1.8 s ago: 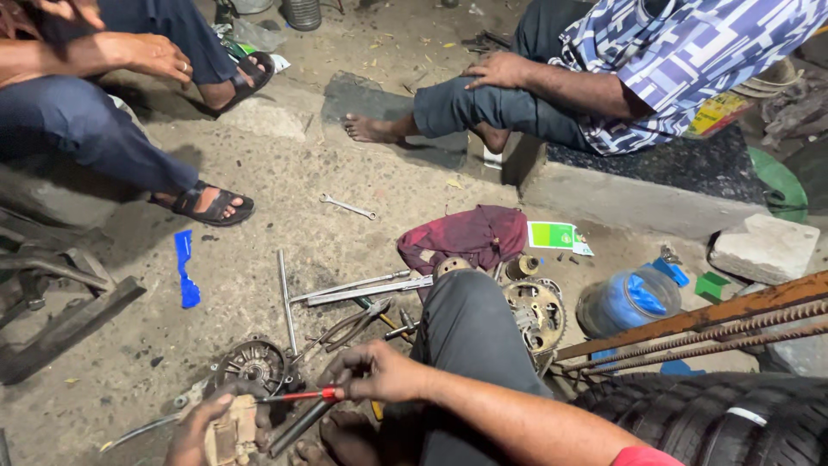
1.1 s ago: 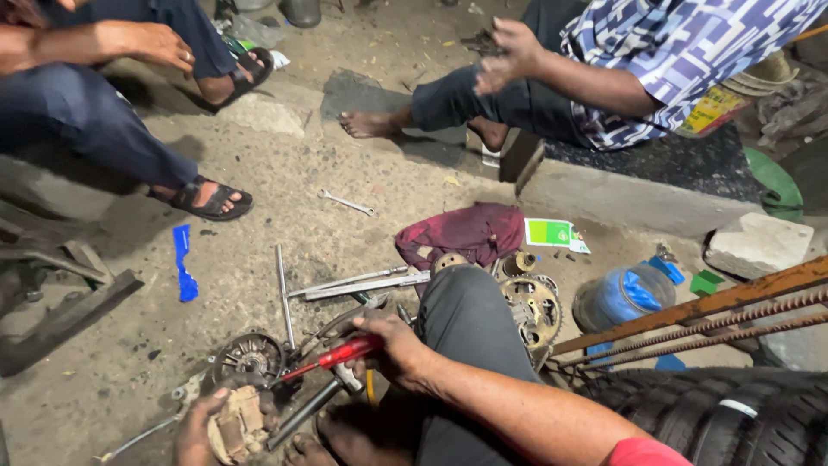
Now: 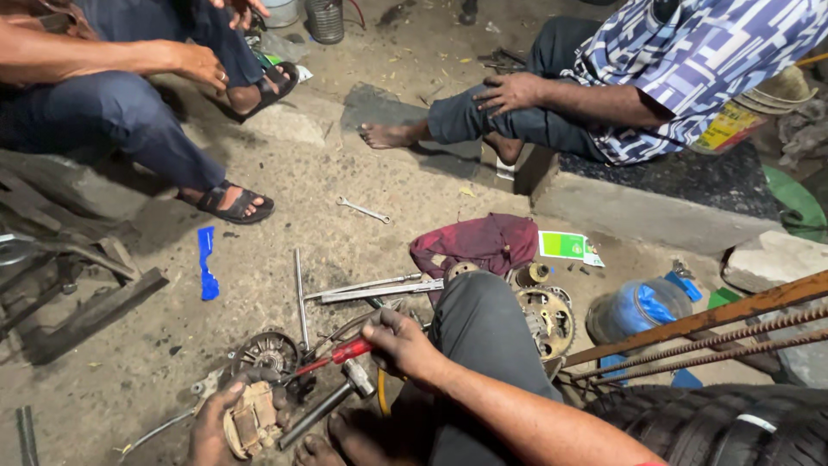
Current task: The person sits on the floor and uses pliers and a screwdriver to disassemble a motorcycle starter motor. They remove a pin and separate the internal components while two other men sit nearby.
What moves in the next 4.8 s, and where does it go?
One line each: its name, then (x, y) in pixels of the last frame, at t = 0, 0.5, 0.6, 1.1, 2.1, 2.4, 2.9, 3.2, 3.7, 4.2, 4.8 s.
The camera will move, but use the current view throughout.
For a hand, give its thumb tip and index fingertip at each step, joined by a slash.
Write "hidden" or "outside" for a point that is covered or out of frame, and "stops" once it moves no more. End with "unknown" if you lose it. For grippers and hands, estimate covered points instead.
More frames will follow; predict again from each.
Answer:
right hand: (368, 332)/(368, 334) (367, 333)/(369, 324) (369, 328)/(368, 329) (365, 345)/(363, 346) (365, 349)/(361, 326) (363, 352)/(360, 332) (365, 341)/(360, 332) (367, 343)/(363, 330) (371, 348)/(365, 333) (368, 342)/(362, 329) (368, 329)/(365, 330)

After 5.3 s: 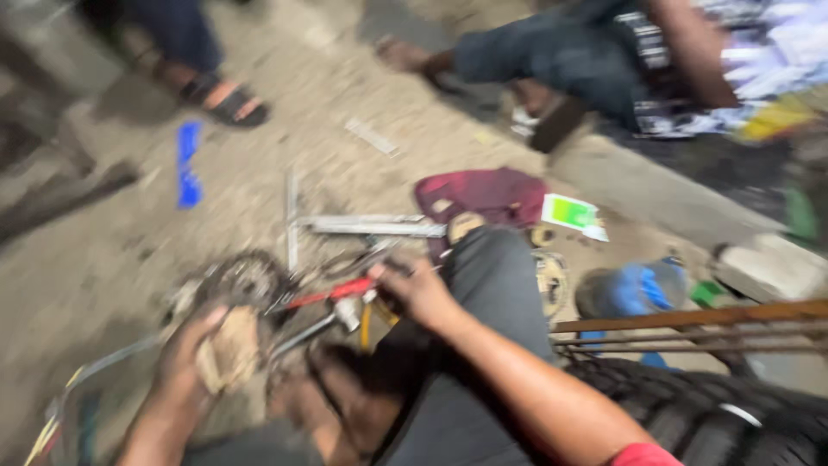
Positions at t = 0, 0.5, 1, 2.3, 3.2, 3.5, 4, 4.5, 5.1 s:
red-handled screwdriver: (339, 291) (337, 297) (324, 319) (332, 271) (329, 282) (330, 283) (378, 263) (526, 259) (526, 238)
round stator coil plate with wires: (230, 349) (226, 352) (219, 358) (288, 312) (289, 330) (291, 332) (278, 324) (279, 323) (259, 328)
left hand: (217, 310)/(246, 303) (210, 317)/(250, 308) (215, 316)/(247, 305) (286, 279)/(302, 261) (281, 291)/(305, 274) (278, 296)/(303, 281) (259, 286)/(292, 282) (273, 283)/(290, 298) (257, 288)/(272, 304)
right hand: (372, 268)/(370, 269) (370, 282)/(363, 279) (359, 315)/(357, 303) (318, 290)/(322, 284) (311, 300)/(323, 294) (319, 302)/(318, 293) (357, 257)/(360, 257) (512, 250)/(517, 253) (515, 223)/(513, 227)

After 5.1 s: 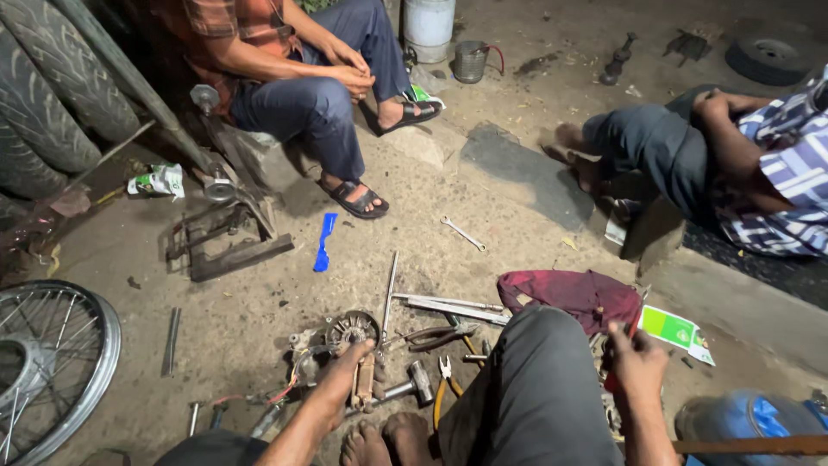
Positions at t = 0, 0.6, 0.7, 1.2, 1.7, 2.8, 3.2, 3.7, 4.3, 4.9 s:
red-handled screwdriver: (626, 344) (433, 382) (432, 376) (435, 369) (428, 370) (451, 357) (439, 383) (428, 404) stops
round stator coil plate with wires: (364, 379) (361, 368) (358, 367) (335, 374) (345, 386) (339, 351) (346, 347) (340, 345) (345, 354) (345, 356)
left hand: (369, 344)/(376, 362) (356, 327)/(370, 342) (348, 326)/(367, 349) (302, 328)/(356, 350) (324, 336)/(366, 360) (348, 275)/(376, 298) (319, 309)/(360, 333) (313, 297)/(372, 324) (324, 302)/(377, 339) (326, 305)/(373, 342)
right hand: (613, 326)/(612, 331) (431, 400)/(435, 385) (431, 393)/(431, 378) (425, 378)/(431, 370) (421, 385)/(424, 374) (443, 371)/(449, 352) (442, 411)/(451, 383) (437, 423)/(439, 398) (444, 427)/(440, 403) (446, 427)/(440, 398)

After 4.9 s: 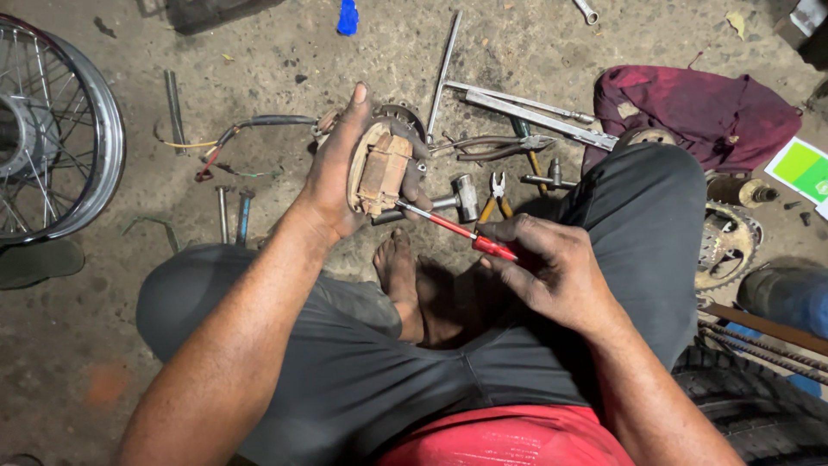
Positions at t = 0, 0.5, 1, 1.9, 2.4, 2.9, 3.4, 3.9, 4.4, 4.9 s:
red-handled screwdriver: (475, 239) (471, 250) (465, 254) (450, 238) (437, 229) (453, 220) (472, 213) (478, 219) (485, 210) (474, 194)
round stator coil plate with wires: (379, 168) (391, 182) (396, 180) (404, 225) (386, 208) (383, 198) (387, 188) (389, 190) (370, 169) (366, 174)
left hand: (351, 89)/(418, 153) (380, 107)/(425, 168) (405, 119)/(425, 166) (397, 170)/(412, 182) (381, 152)/(395, 180) (378, 141)/(396, 176) (379, 124)/(413, 164) (390, 116)/(422, 172) (354, 108)/(402, 149) (340, 107)/(394, 140)
right hand: (497, 265)/(496, 234) (481, 266)/(472, 241) (459, 269)/(462, 260) (446, 242)/(482, 242) (438, 238)/(474, 241) (437, 228)/(472, 232) (466, 230)/(482, 220) (488, 237)/(496, 210) (507, 219)/(495, 195) (516, 187)/(510, 190)

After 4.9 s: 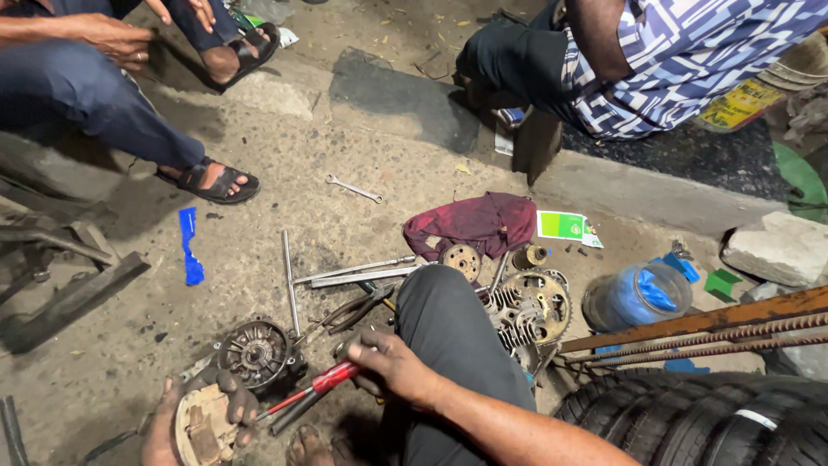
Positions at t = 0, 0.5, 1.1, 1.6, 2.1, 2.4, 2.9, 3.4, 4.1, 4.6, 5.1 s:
red-handled screwdriver: (320, 384) (323, 379) (318, 386) (321, 370) (317, 378) (328, 369) (339, 361) (323, 375) stops
round stator coil plate with wires: (206, 426) (205, 425) (195, 427) (205, 412) (213, 424) (221, 411) (223, 411) (217, 423) stops
left hand: (160, 380)/(223, 381) (157, 377)/(214, 370) (138, 392)/(204, 382) (149, 386)/(204, 379) (163, 388)/(214, 378) (174, 381)/(215, 377) (175, 374)/(226, 375) (166, 388)/(217, 381) (162, 391)/(220, 382) stops
right hand: (350, 360)/(350, 362) (354, 361)/(349, 353) (354, 348)/(350, 351) (350, 350)/(350, 342) (345, 350)/(346, 349) (354, 354)/(350, 350) (370, 343)/(361, 325) (350, 351)/(345, 345) (350, 352)/(342, 347) (350, 346)/(350, 350) (350, 347)/(342, 342)

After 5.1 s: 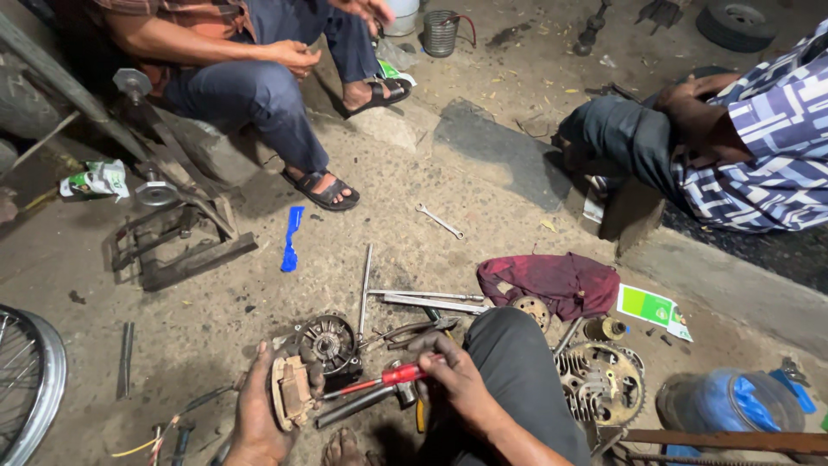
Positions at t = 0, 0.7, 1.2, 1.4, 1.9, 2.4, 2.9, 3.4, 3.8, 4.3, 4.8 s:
left hand: (261, 348)/(303, 355) (264, 341)/(299, 351) (252, 338)/(295, 344) (254, 338)/(295, 347) (249, 337)/(299, 346) (249, 338)/(300, 350) (244, 343)/(293, 350) (245, 346)/(295, 355) (243, 346)/(294, 354) (246, 342)/(296, 354) (249, 341)/(300, 353)

